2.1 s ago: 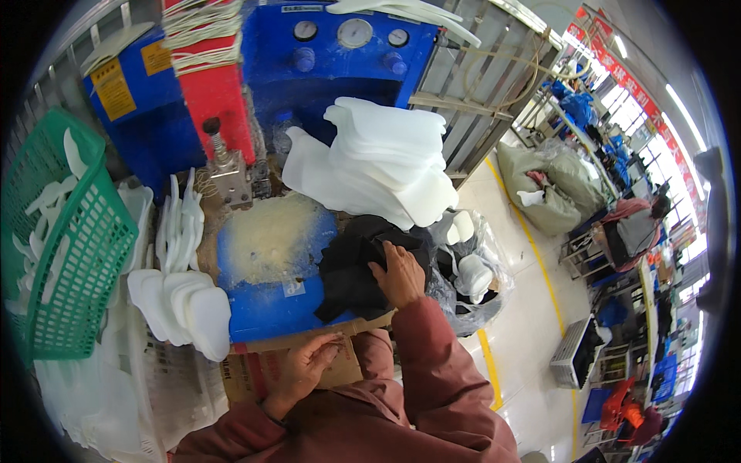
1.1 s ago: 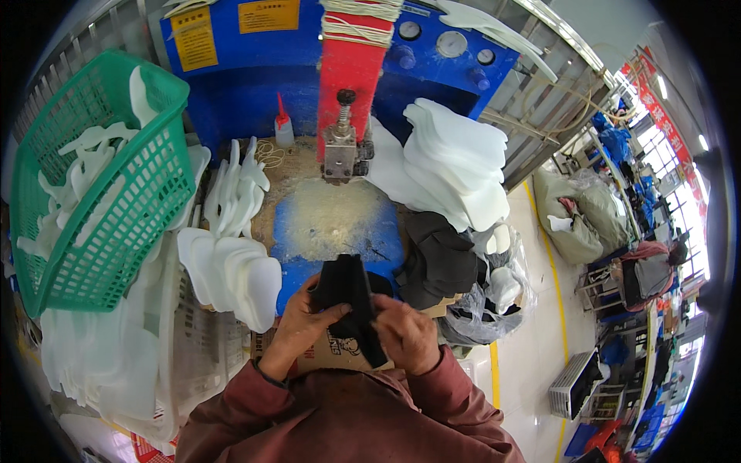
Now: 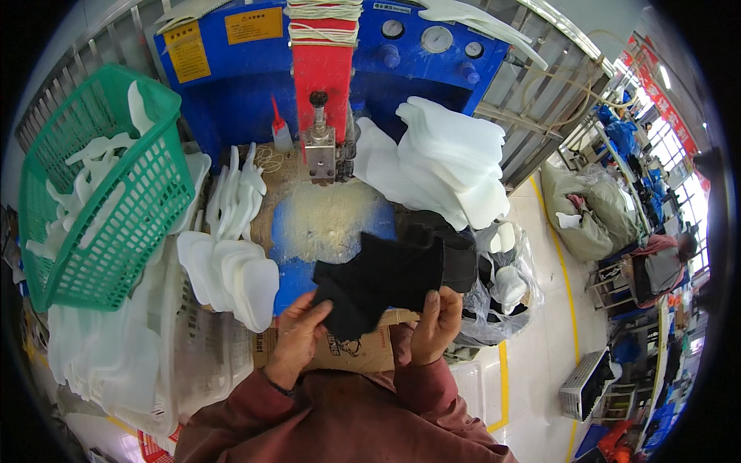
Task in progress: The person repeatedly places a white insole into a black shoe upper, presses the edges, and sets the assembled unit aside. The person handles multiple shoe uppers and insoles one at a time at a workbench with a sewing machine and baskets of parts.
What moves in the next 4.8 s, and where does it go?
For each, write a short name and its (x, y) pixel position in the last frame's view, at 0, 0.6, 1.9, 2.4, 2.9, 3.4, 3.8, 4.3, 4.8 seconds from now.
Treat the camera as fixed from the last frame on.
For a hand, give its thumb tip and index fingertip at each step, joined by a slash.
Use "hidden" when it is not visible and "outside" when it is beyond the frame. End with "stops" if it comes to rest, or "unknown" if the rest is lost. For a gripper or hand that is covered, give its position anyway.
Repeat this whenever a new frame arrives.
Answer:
black fabric shoe upper: (376, 281) (342, 292) (341, 221) (343, 209) (318, 225) (339, 244) (358, 238) (363, 221) (355, 228)
left hand: (325, 301)/(329, 289) (344, 323)/(350, 315) (351, 277)/(363, 261) (358, 257)/(363, 240) (329, 283)/(340, 266) (348, 313)/(361, 293) (361, 307)/(375, 287) (358, 283)/(373, 267) (354, 293)/(367, 278)
right hand: (429, 295)/(432, 289) (360, 312)/(347, 304) (383, 197)/(335, 183) (382, 184)/(337, 167) (352, 196)/(308, 193) (373, 219)/(323, 217) (402, 215)/(350, 203) (408, 198)/(357, 182) (393, 208)/(345, 197)

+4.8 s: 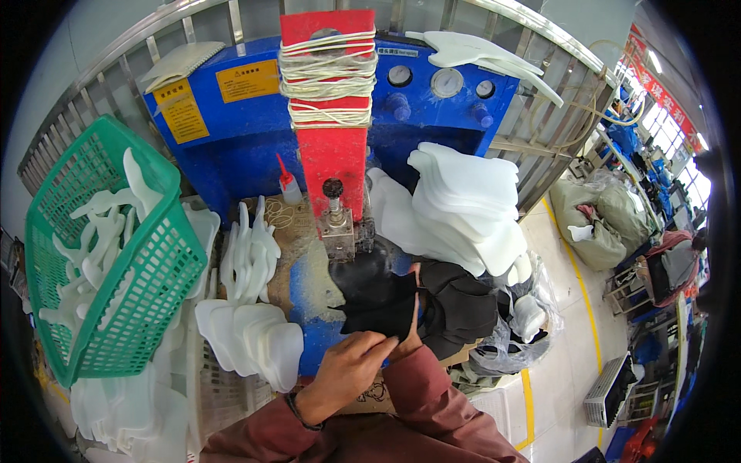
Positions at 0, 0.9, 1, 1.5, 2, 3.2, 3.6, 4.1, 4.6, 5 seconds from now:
black fabric shoe upper: (375, 292) (337, 284) (352, 286) (370, 287) (359, 291) (380, 318) (387, 345) (386, 356) (374, 350) (373, 349)
white foam insole: (282, 354) (282, 354) (282, 354) (282, 354) (263, 332) (280, 369) (357, 357) (367, 347) (358, 346) (353, 338)
left hand: (378, 355)/(391, 341) (356, 344)/(364, 331) (362, 349)/(370, 336) (310, 361)/(313, 345) (299, 348)/(305, 330) (272, 348)/(277, 342) (323, 328)/(323, 314) (338, 316)/(337, 305) (335, 312)/(331, 301) (348, 348)/(356, 330)
right hand: (412, 265)/(363, 259) (371, 244)/(326, 243) (384, 245)/(337, 249) (407, 246)/(362, 240) (390, 247)/(343, 244) (414, 287)/(365, 286) (395, 308)/(347, 310) (392, 318)/(348, 319) (387, 327)/(349, 320) (383, 327)/(349, 323)

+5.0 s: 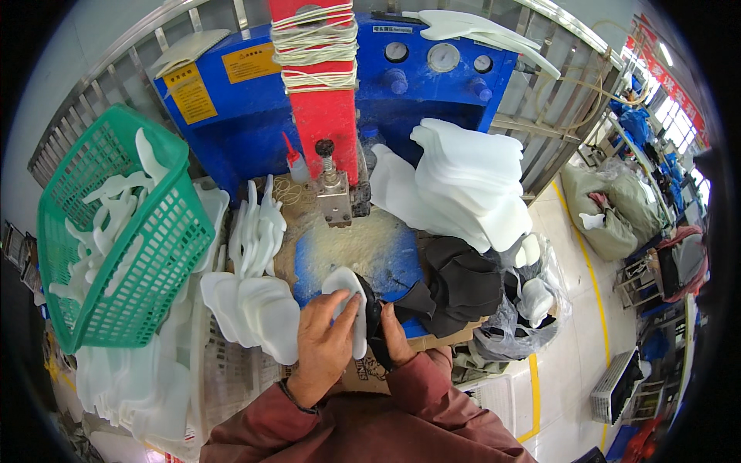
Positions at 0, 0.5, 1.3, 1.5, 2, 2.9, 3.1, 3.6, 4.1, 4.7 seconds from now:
black fabric shoe upper: (374, 321) (372, 326) (415, 333) (415, 341) (412, 345) (401, 345) (396, 346) (397, 325) (475, 372) (476, 417)
white foam insole: (347, 301) (346, 301) (377, 301) (367, 319) (366, 321) (369, 314) (370, 320) (374, 284) (482, 337) (472, 404)
left hand: (347, 318)/(356, 298) (357, 321)/(365, 298) (350, 330)/(348, 313) (344, 311)/(339, 309) (349, 310)/(343, 313) (336, 306)/(327, 299) (335, 301)/(319, 272) (423, 350)/(390, 303) (457, 416)/(463, 380) (422, 384)/(431, 371)
right hand: (384, 300)/(352, 296) (377, 311)/(354, 297) (443, 291)/(388, 273) (448, 304)/(387, 275) (445, 311)/(385, 284) (420, 301)/(368, 291) (410, 305)/(364, 297) (399, 311)/(379, 285) (497, 353)/(475, 345) (492, 415)/(490, 414)

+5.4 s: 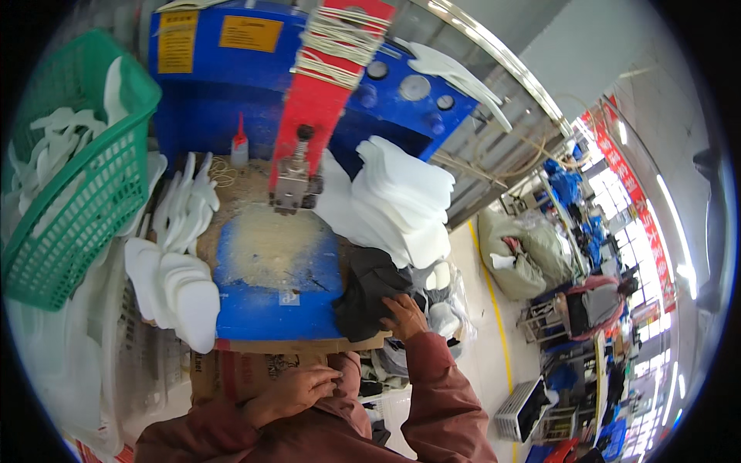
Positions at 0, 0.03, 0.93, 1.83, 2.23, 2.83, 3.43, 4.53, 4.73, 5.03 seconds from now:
black fabric shoe upper: (373, 289) (373, 289) (374, 290) (408, 265) (356, 298) (317, 313) (295, 296) (313, 297) (307, 283) (293, 276)
left hand: (332, 387)/(338, 375) (332, 386)/(339, 375) (309, 375)/(315, 366) (337, 355)/(331, 315) (349, 337)/(329, 296) (257, 286)/(256, 276) (292, 337)/(285, 331) (332, 370)/(328, 351) (326, 355)/(325, 330) (316, 351)/(314, 329)
right hand: (383, 319)/(384, 302) (384, 318)/(384, 301) (379, 309)/(380, 303) (427, 294)/(431, 287) (357, 318)/(363, 311) (359, 311)/(361, 306) (328, 320)/(285, 312) (380, 333)/(327, 316) (378, 334)/(332, 322) (374, 313)/(331, 304)

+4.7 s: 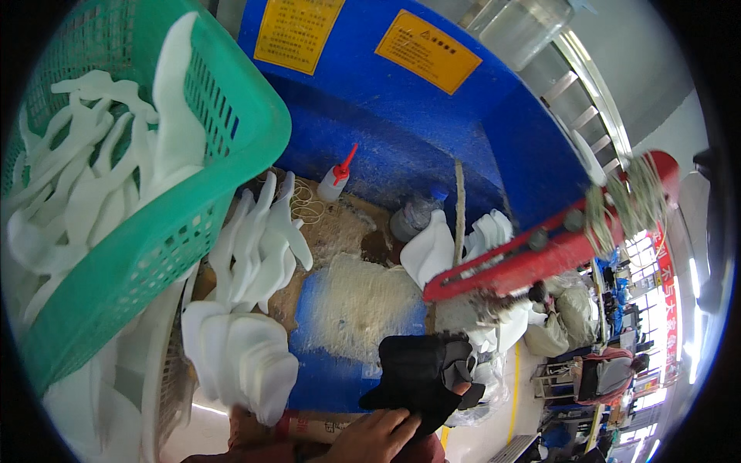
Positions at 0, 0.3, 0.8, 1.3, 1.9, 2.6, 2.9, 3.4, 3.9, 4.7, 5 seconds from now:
black fabric shoe upper: (415, 377) (398, 369) (392, 366) (396, 351) (408, 330) (378, 320) (377, 344) (392, 360) (411, 356) (387, 349) (416, 350)
left hand: (414, 441)/(417, 417) (400, 432)/(401, 411) (405, 425)/(406, 417) (392, 413)/(410, 402) (402, 380)/(421, 365) (377, 377)/(396, 361) (378, 403)/(396, 389) (392, 425)/(412, 409) (400, 421)/(422, 406) (384, 409)/(403, 396) (401, 414)/(424, 400)
right hand: (452, 412)/(406, 393) (453, 392)/(408, 375) (443, 369)/(398, 352) (431, 340)/(394, 317) (445, 309)/(405, 281) (424, 291)/(379, 267) (416, 312)/(368, 301) (423, 331)/(375, 325) (449, 334)/(407, 318) (426, 320)/(381, 308) (451, 331)/(410, 316)

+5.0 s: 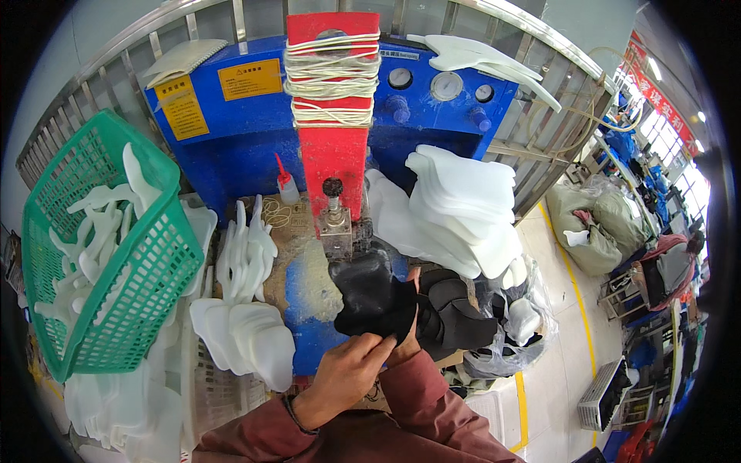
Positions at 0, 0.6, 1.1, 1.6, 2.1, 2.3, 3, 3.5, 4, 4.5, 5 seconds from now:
black fabric shoe upper: (374, 294) (364, 291) (365, 283) (379, 294) (383, 303) (380, 308) (366, 314) (374, 338) (376, 343) (365, 353) (377, 369)
white foam insole: (273, 357) (273, 357) (273, 357) (273, 357) (273, 357) (273, 357) (273, 357) (273, 357) (284, 363) outside (397, 382)
left hand: (376, 358)/(391, 339) (363, 351)/(374, 336) (369, 343)/(375, 323) (289, 359)/(285, 343) (285, 356)/(283, 342) (284, 355)/(282, 341) (273, 352)/(271, 335) (280, 340)/(281, 325) (268, 334)/(269, 327) (307, 380)/(313, 370) (342, 329)/(342, 320)
right hand: (415, 270)/(362, 266) (402, 263)/(350, 262) (408, 253)/(357, 255) (417, 259)/(376, 257) (423, 271)/(377, 260) (400, 289)/(363, 268) (399, 280)/(359, 291) (413, 307)/(361, 309) (417, 316)/(367, 314) (398, 324)/(347, 324) (395, 328)/(348, 329)

